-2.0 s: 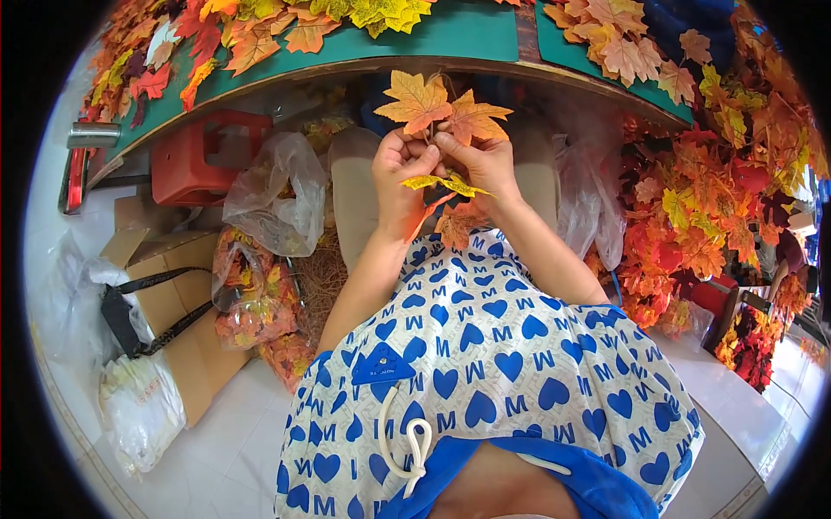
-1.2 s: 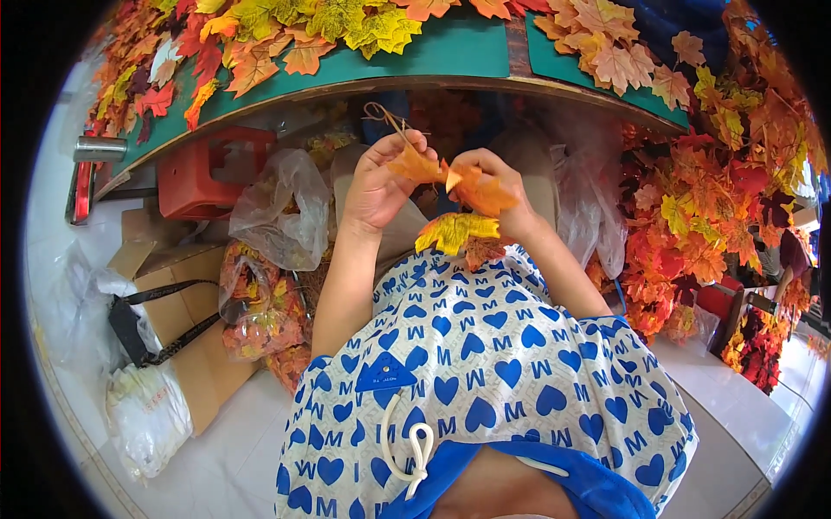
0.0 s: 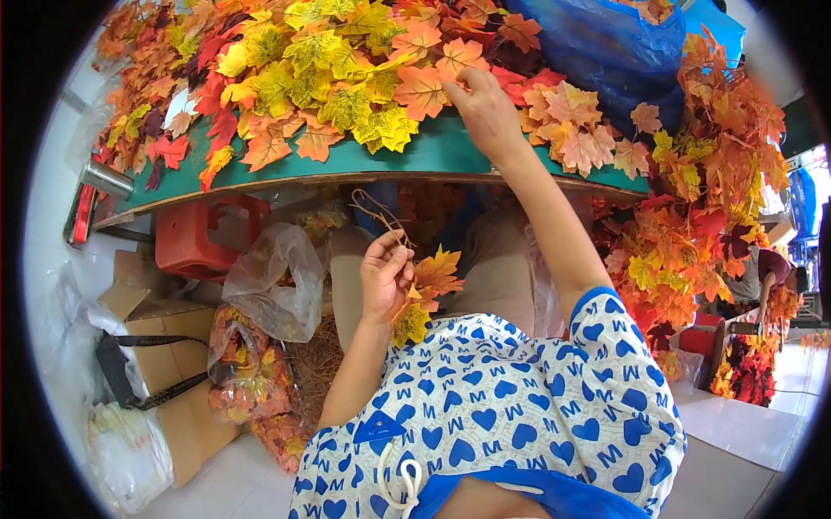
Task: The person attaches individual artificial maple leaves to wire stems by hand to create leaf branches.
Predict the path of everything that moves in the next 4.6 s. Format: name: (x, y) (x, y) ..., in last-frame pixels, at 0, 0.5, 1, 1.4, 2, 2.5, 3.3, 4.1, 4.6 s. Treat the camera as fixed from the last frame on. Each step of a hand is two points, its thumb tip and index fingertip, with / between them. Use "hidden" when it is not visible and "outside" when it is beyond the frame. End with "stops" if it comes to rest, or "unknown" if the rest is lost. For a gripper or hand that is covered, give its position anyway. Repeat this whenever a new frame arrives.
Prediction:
wire stem branch with maple leaves: (415, 279) (414, 280) (414, 278) (418, 278) (417, 273) (412, 273) (400, 271) (403, 267) (422, 270)
coral-orange maple leaf pair: (441, 51) (433, 52) (451, 39) (539, 21) (390, 225) (374, 225) (349, 240) (348, 239) (399, 238)
yellow red-tipped maple leaf pair: hidden hidden hidden hidden hidden hidden hidden (287, 6) (425, 66)
bunch of yellow-orange maple leaves: hidden hidden hidden hidden hidden hidden hidden (275, 12) (421, 71)
left hand: (402, 247)/(401, 233) (405, 248)/(404, 235) (403, 246)/(403, 233) (409, 252)/(409, 238) (412, 242)/(402, 225) (407, 242)/(397, 227) (394, 258)/(392, 250) (392, 258)/(391, 251) (413, 261)/(411, 252)
right hand: (468, 96)/(450, 80) (467, 97)/(463, 91) (481, 52)/(479, 43) (554, 29)/(548, 27) (420, 221)/(413, 224) (415, 225)/(408, 234) (304, 146)/(309, 136) (333, 1)/(340, 6) (470, 56)/(478, 38)

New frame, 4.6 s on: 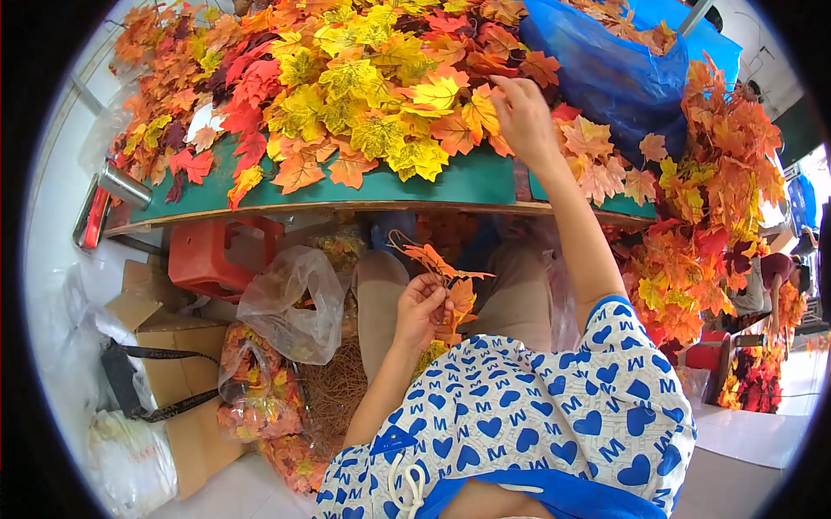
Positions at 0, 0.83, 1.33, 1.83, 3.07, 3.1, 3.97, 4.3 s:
coral-orange maple leaf pair: (441, 265) (460, 273) (453, 280) hidden hidden hidden hidden hidden
yellow red-tipped maple leaf pair: (457, 100) (451, 173) (447, 224) (464, 247) (482, 242) (482, 242) (480, 255) (472, 268)
left hand: (441, 287)/(439, 279) (449, 281)/(444, 263) (447, 269)/(454, 260) (459, 272)/(452, 260) (471, 274)/(464, 266) (471, 274)/(464, 266) (459, 278)/(454, 268) (457, 274)/(452, 263)
right hand: (500, 92)/(506, 75) (510, 57)/(513, 52) (453, 237)/(451, 234) (470, 253)/(474, 245) (481, 259)/(480, 259) (481, 259)/(481, 259) (473, 275)/(473, 274) (470, 286)/(473, 276)

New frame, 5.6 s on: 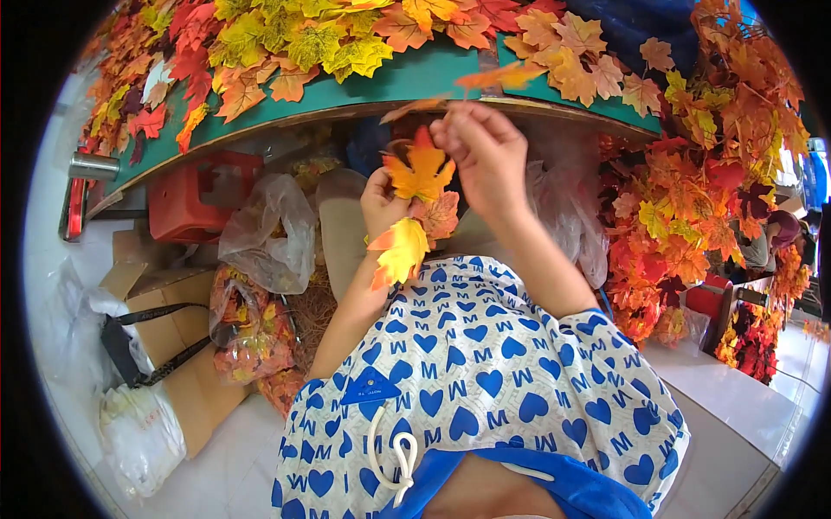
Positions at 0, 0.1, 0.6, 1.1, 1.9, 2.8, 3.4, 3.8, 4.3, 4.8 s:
wire stem branch with maple leaves: (421, 214) (426, 233) stops
yellow red-tipped maple leaf pair: (412, 208) (426, 235) (433, 243) (439, 234) (440, 235) (440, 235) (440, 235) (440, 235) (439, 235) (431, 239)
golden-orange maple leaf pair: (465, 91) (428, 127) (418, 151) (425, 148) (428, 150) (427, 151) (431, 152) (430, 152) (432, 153) (448, 159)
right hand: (460, 118)/(452, 106) (425, 160)/(419, 151) (425, 160)/(424, 156) (428, 163)/(428, 160) (436, 160)/(428, 162) (432, 163)/(424, 164) (436, 163)/(429, 164) (435, 165)/(428, 162) (432, 169)/(424, 168) (435, 175)/(431, 177)

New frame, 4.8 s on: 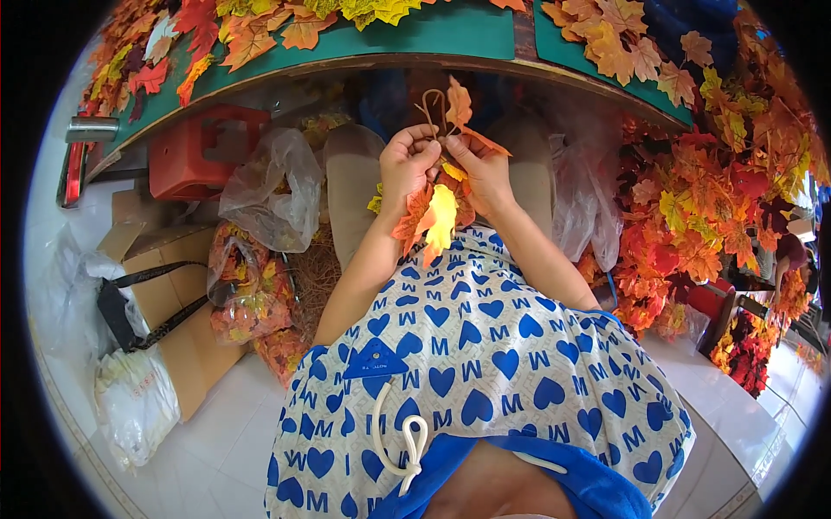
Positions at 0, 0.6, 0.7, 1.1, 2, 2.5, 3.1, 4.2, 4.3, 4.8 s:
wire stem branch with maple leaves: (440, 192) (440, 196) (439, 195) (445, 195) (439, 173) (431, 166) (439, 174) (443, 170) (448, 175) (458, 156)
yellow red-tipped maple leaf pair: (444, 205) (437, 212) (436, 212) (441, 225) (458, 220) (458, 209) (474, 205) (482, 202) (486, 209) (482, 197)
golden-orange maple leaf pair: (467, 122) (464, 128) (466, 130) (473, 147) (454, 150) (429, 163) (445, 169) (449, 165) (455, 172) (471, 144)
left hand: (438, 141)/(436, 129) (441, 148)/(441, 135) (441, 148)/(441, 136) (443, 162)/(445, 143) (416, 148)/(427, 133) (398, 144)/(396, 135) (409, 169)/(408, 160) (405, 157)/(403, 145) (411, 159)/(410, 149) (419, 130)/(419, 120)
right hand: (453, 137)/(448, 139) (452, 146)/(449, 145) (451, 148)/(448, 146) (452, 156)/(454, 134) (446, 156)/(442, 125) (468, 152)/(438, 133) outside outside outside outside

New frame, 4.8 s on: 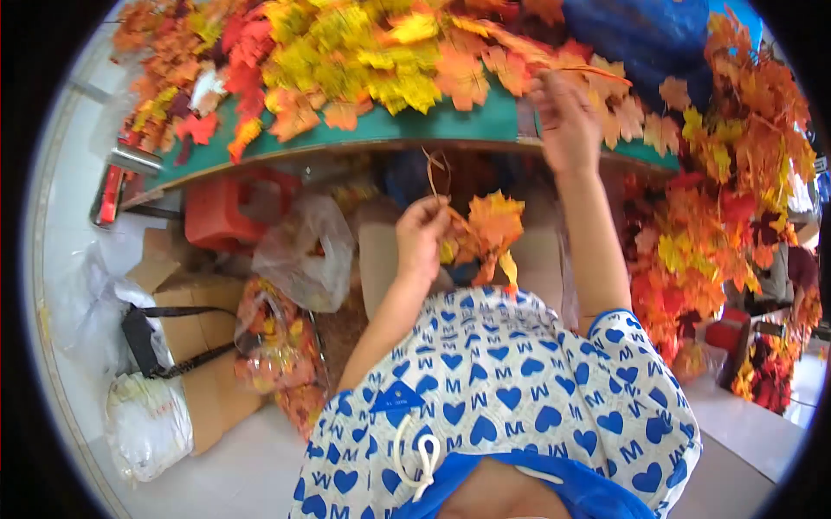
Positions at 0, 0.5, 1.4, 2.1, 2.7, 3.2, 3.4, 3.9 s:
wire stem branch with maple leaves: (480, 231) (476, 255) (473, 257) (489, 239) (478, 240) (474, 229) (480, 240) (482, 244)
yellow red-tipped maple leaf pair: (501, 266) (495, 290) (495, 289) (501, 261) (505, 241) (501, 224) (506, 241) (501, 245)
orange maple leaf pair: (545, 58) (476, 181) (471, 188) (481, 221) (459, 238) (453, 224) (461, 233) (463, 238)
red and burgundy maple leaf pair: hidden hidden hidden hidden hidden (512, 23) (516, 1) outside
left hand: (448, 209)/(449, 201) (465, 218)/(465, 211) (468, 221)/(460, 203) (455, 223)/(459, 225) (444, 234)/(446, 229) (440, 224)/(445, 215) (446, 230)/(451, 221) (455, 232)/(458, 223)
right hand: (558, 82)/(549, 76) (484, 197)/(482, 196) (475, 206)/(472, 205) (470, 244)/(469, 237) (534, 15)/(537, 16) (544, 24)/(543, 27) outside outside

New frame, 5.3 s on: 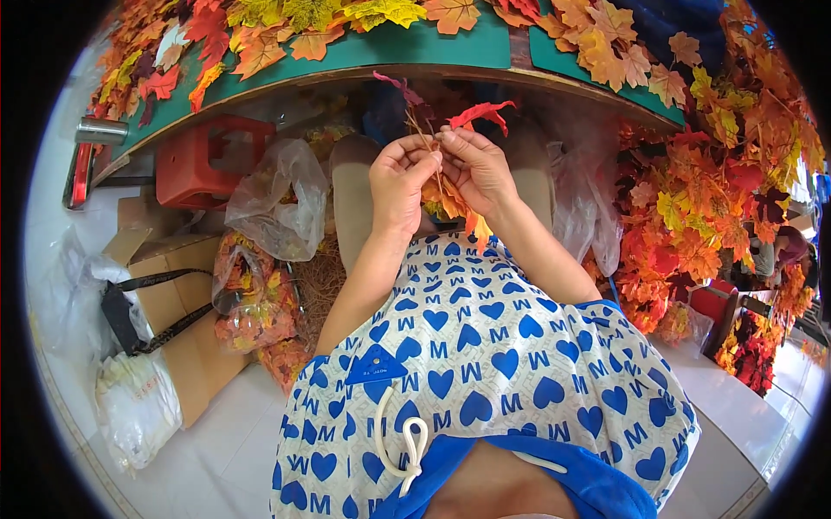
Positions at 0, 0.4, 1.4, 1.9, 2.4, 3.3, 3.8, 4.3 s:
wire stem branch with maple leaves: (447, 197) (445, 200) (451, 186) (448, 192) (450, 176) (454, 170) (426, 185) (419, 187)
yellow red-tipped maple leaf pair: hidden hidden hidden hidden hidden (469, 160) (441, 182) (433, 185)
red and burgundy maple leaf pair: (444, 109) (444, 112) (453, 121) (457, 136) (420, 210) (432, 223) (408, 224) (402, 228)
left hand: (437, 155)/(429, 140) (439, 158)/(430, 143) (436, 162)/(425, 140) (428, 154)/(437, 157) (420, 164)/(425, 158) (417, 157)/(415, 149) (396, 163)/(402, 155) (395, 173)/(396, 168)
right hand: (452, 134)/(447, 128) (452, 138)/(447, 134) (446, 153)/(448, 154) (451, 175)/(446, 167) (445, 203)/(434, 190) (433, 203)/(420, 185) (409, 45)/outside outside

